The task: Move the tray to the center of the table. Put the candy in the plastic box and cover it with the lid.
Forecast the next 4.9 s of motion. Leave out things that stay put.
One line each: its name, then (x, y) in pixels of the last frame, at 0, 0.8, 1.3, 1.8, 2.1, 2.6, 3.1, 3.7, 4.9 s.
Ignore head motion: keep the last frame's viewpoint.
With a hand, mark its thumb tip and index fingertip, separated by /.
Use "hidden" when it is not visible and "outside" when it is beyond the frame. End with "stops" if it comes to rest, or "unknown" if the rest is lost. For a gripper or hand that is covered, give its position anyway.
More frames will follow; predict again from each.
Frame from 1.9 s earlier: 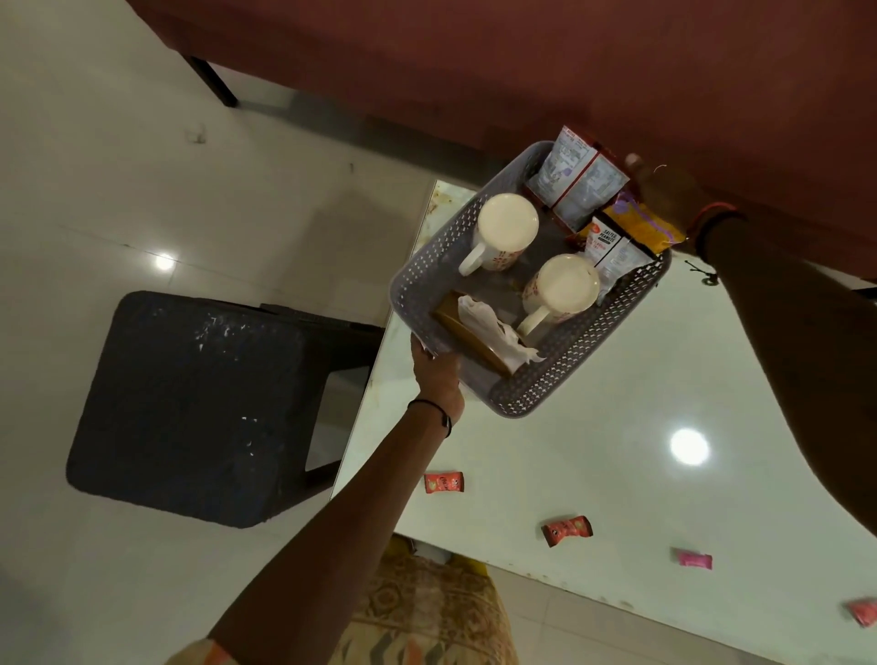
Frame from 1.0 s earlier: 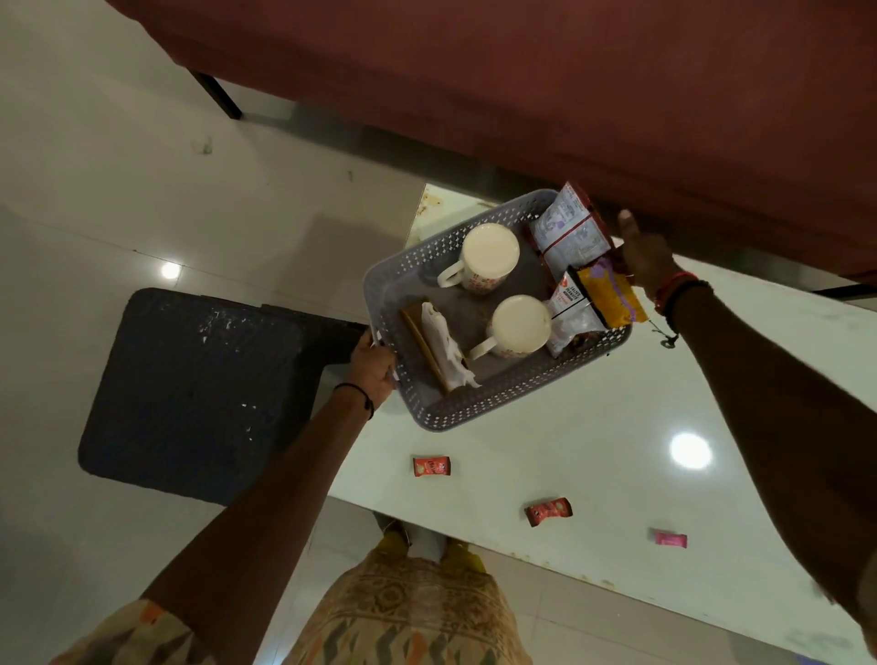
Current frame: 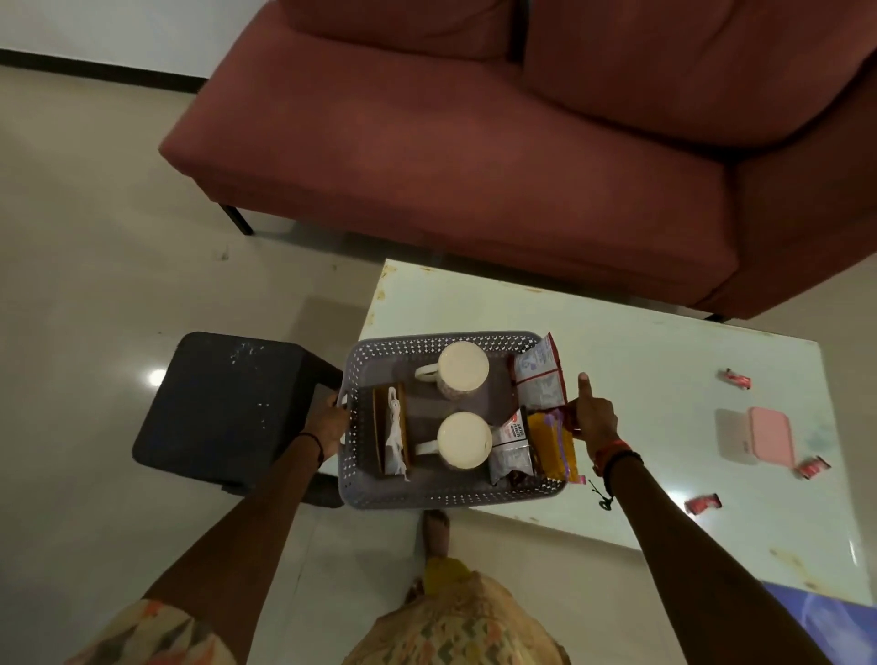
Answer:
grey plastic tray with mugs and snacks: (454, 420) (589, 480) (650, 439) (636, 400) (627, 387) stops
left hand: (360, 420)/(355, 398) (494, 439)/(490, 418) (559, 409)/(552, 387) (563, 378)/(559, 358) (555, 369)/(555, 349) (551, 367)/(548, 350) (559, 419)/(548, 410) (759, 482)/(754, 468) (785, 471)/(780, 405)
right hand: (582, 378)/(561, 416) (759, 473)/(724, 498) (796, 434)/(770, 467) (746, 413)/(746, 431) (735, 386)/(713, 409) (735, 380)/(710, 406) (747, 450)/(742, 455) (805, 466)/(809, 461) (782, 440)/(788, 419)

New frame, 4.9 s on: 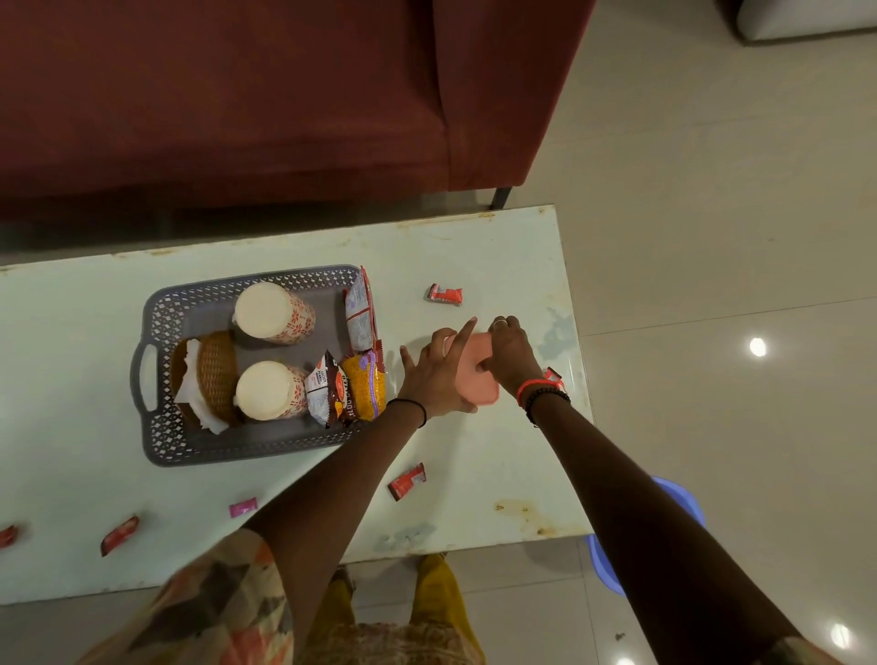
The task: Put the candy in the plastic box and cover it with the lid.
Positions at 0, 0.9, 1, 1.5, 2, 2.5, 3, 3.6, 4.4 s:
pink plastic lid: (476, 367) (474, 374) (472, 380) (497, 324) (512, 295) stops
red wrapped candy: (407, 481) (407, 481) (407, 481) (407, 481) (407, 481) (410, 477) (415, 481) (448, 406) (467, 364)
red wrapped candy: (552, 376) (552, 376) (552, 376) (552, 376) (552, 376) (533, 384) (542, 375) (468, 385) (468, 385)
left hand: (479, 411)/(469, 322) (483, 414)/(449, 337) (479, 421)/(439, 356) (434, 475)/(419, 431) (420, 478)/(407, 437) (407, 488)/(396, 467) (405, 481)/(400, 477) (446, 414)/(435, 411) (440, 307)/(443, 282)
right hand: (482, 367)/(494, 332) (492, 363)/(499, 349) (492, 364)/(499, 358) (513, 337)/(520, 333) (531, 332)/(522, 323) (530, 394)/(531, 371) (544, 383)/(542, 372) (501, 365)/(501, 358) (512, 351)/(507, 345)

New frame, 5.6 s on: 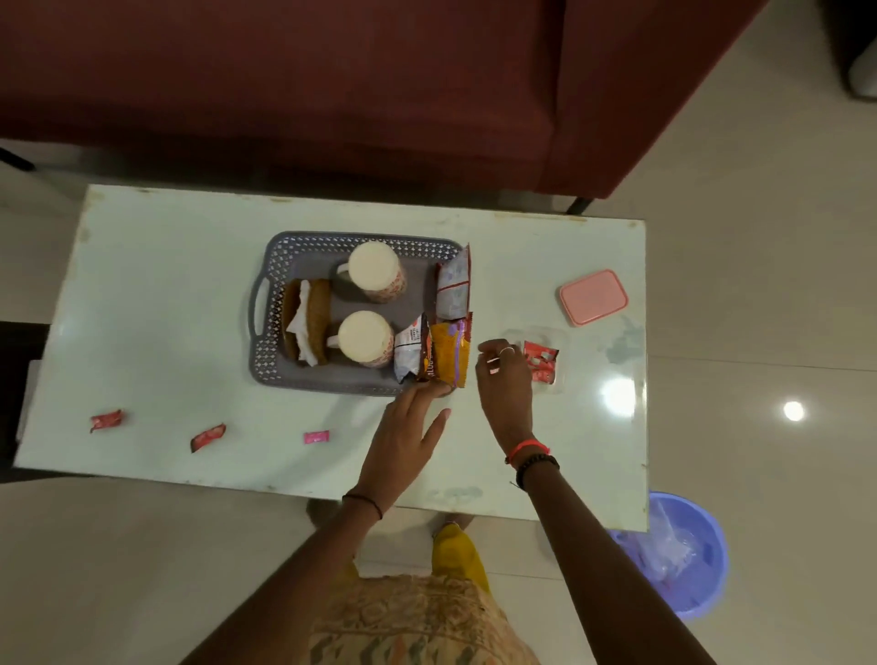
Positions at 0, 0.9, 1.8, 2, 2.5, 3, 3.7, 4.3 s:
red wrapped candy: (106, 420) (106, 420) (106, 420) (118, 407) (109, 398) (209, 343) (492, 323) hidden
dark red wrapped candy: (207, 437) (212, 432) (122, 428) (117, 422) (110, 412) (209, 362) (485, 342) hidden
pink wrapped candy: (317, 437) (305, 438) (271, 442) (258, 442) (254, 430) (314, 371) (444, 375) (548, 378)
left hand: (447, 412)/(445, 386) (212, 446)/(211, 427) (117, 435)/(117, 424) (115, 429)/(113, 419) (109, 417)/(110, 415) (208, 367)/(215, 361) (487, 346)/(485, 341) (531, 353)/(528, 344)
right hand: (483, 357)/(479, 351) (310, 444)/(312, 427) (271, 438)/(279, 438) (258, 439)/(266, 441) (253, 427)/(262, 435) (314, 376)/(316, 375) (548, 368)/(549, 361) (583, 363)/(579, 359)

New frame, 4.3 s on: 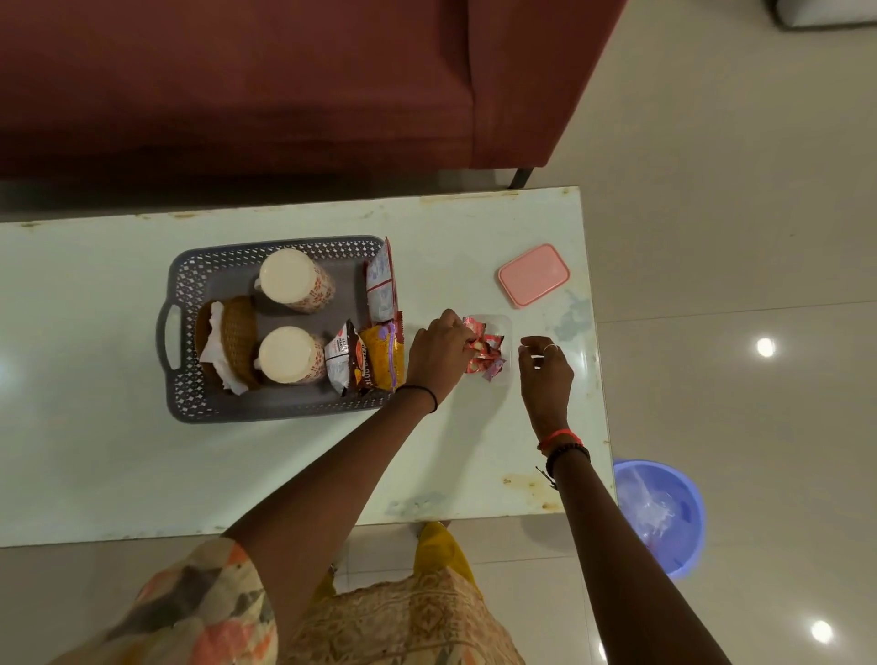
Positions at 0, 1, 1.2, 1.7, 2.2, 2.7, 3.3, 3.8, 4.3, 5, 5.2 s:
pink plastic lid: (533, 274) (530, 274) (529, 278) (546, 316) (501, 350) (482, 350) (487, 352) stops
left hand: (473, 346)/(470, 335) (472, 327)/(459, 338) (474, 329)/(457, 337) (446, 332)/(450, 350) (464, 338)/(465, 342) (464, 356)/(462, 331) (486, 383)/(470, 318) (473, 359)/(467, 315) (478, 368)/(469, 311) (461, 371)/(460, 372) (461, 371)/(460, 371)
right hand: (529, 349)/(525, 344) (538, 284)/(512, 255) (532, 290)/(513, 256) (550, 301)/(543, 296) (501, 340)/(525, 324) (487, 339)/(495, 310) (503, 332)/(491, 314) (508, 331)/(498, 323) (516, 327)/(508, 317) (513, 388)/(513, 372) (513, 389)/(515, 375)

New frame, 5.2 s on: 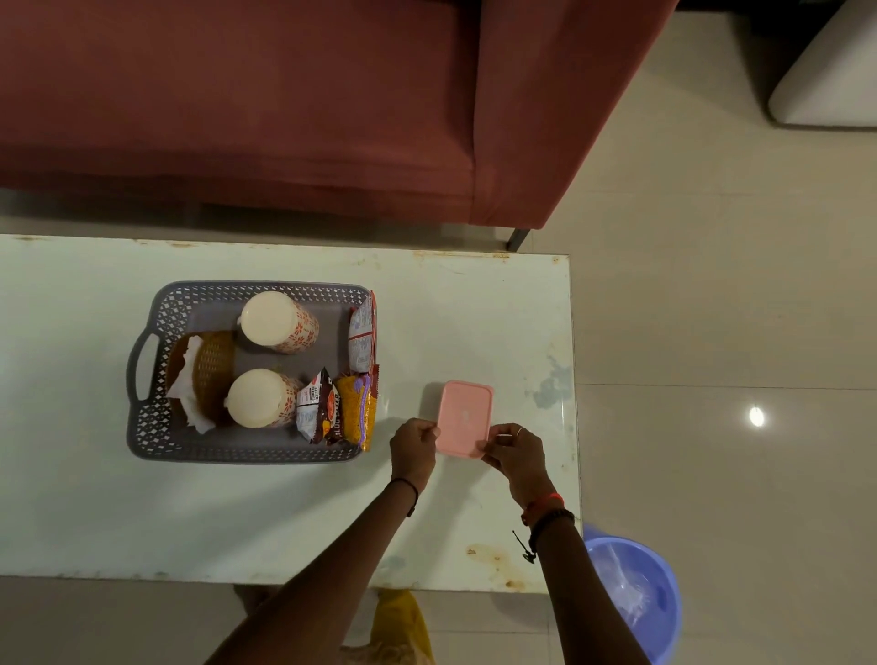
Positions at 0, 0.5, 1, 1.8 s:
pink plastic lid: (463, 418) (464, 418) (438, 377) (401, 359)
clear plastic box: (462, 421) (462, 421) (436, 381) (400, 363)
left hand: (433, 430)/(432, 429) (427, 434)/(439, 448) (428, 420)/(438, 412) (414, 422)/(411, 398)
right hand: (484, 454)/(488, 440) (484, 436)/(488, 424) (463, 411)/(464, 382) (429, 391)/(434, 372)

